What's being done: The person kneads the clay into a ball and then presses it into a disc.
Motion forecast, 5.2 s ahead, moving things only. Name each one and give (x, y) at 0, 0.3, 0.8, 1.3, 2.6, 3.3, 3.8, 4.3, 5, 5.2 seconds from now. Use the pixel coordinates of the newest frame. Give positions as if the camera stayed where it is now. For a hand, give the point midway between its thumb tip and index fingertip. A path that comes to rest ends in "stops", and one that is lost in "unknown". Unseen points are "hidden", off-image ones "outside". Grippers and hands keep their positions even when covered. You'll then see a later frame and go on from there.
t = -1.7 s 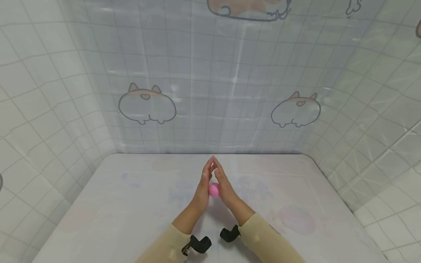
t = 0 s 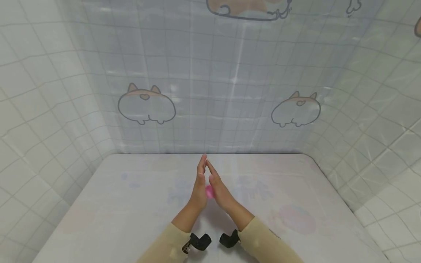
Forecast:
pink clay ball: (209, 192) (208, 191) (214, 191) (218, 191) (214, 192) (217, 189) (210, 190) (213, 189) stops
left hand: (196, 163) (194, 162) (204, 168) (207, 172) (203, 168) (207, 171) (198, 162) (202, 166) stops
right hand: (202, 167) (202, 170) (212, 161) (220, 156) (212, 166) (214, 160) (205, 168) (213, 164) (211, 161) (209, 165)

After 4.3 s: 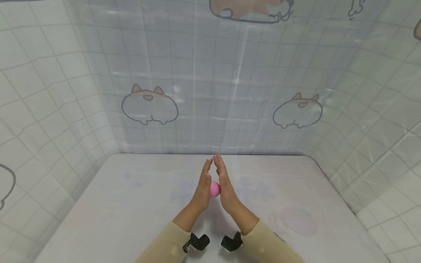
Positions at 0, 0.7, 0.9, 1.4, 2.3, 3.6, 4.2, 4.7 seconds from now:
right hand: (214, 164) (213, 162) (210, 165) (214, 165) (207, 166) (216, 163) (208, 171) (216, 158)

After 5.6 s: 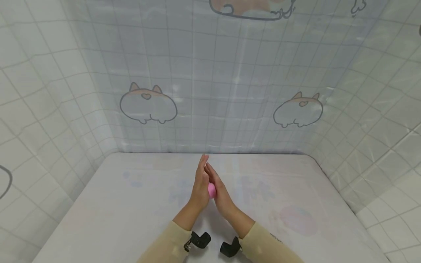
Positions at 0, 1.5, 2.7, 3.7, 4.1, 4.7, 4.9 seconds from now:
pink clay ball: (212, 191) (214, 190) (220, 182) (212, 192) (227, 197) (221, 196) (219, 197)
left hand: (202, 165) (202, 170) (211, 168) (197, 165) (218, 181) (209, 174) (206, 170)
right hand: (205, 170) (208, 166) (219, 153) (209, 175) (226, 165) (217, 171) (214, 177)

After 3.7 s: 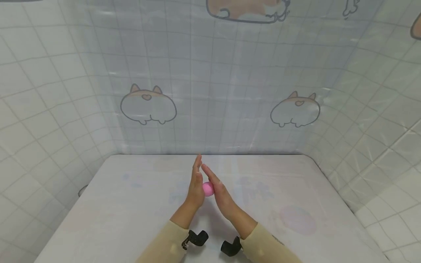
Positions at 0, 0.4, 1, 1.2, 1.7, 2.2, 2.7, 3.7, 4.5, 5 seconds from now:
pink clay ball: (208, 189) (223, 194) (217, 194) (215, 195) (224, 191) (220, 190) (215, 193) (224, 195) (218, 194) (218, 195)
left hand: (194, 163) (214, 179) (205, 172) (203, 168) (214, 174) (208, 170) (201, 166) (216, 180) (209, 170) (205, 169)
right hand: (205, 173) (222, 163) (213, 170) (210, 175) (223, 165) (216, 166) (211, 177) (222, 163) (213, 172) (217, 175)

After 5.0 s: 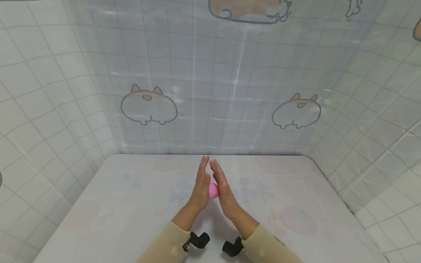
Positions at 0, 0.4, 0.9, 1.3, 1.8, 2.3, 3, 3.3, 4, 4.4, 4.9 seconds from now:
left hand: (203, 165) (210, 175) (210, 176) (197, 167) (199, 164) (211, 175) (206, 169) (201, 165) (210, 174) (204, 173) (198, 163)
right hand: (213, 171) (221, 164) (217, 159) (208, 169) (208, 176) (220, 164) (214, 168) (212, 172) (216, 159) (210, 162) (206, 174)

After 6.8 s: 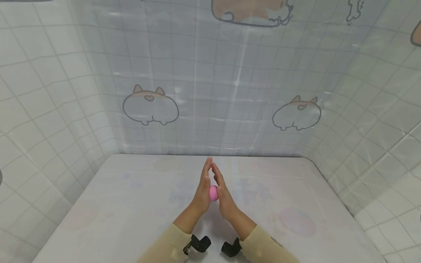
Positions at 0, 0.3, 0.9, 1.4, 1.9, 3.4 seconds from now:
left hand: (203, 168) (207, 170) (212, 176) (201, 165) (201, 165) (207, 170)
right hand: (211, 175) (216, 171) (218, 163) (209, 175) (210, 177) (215, 169)

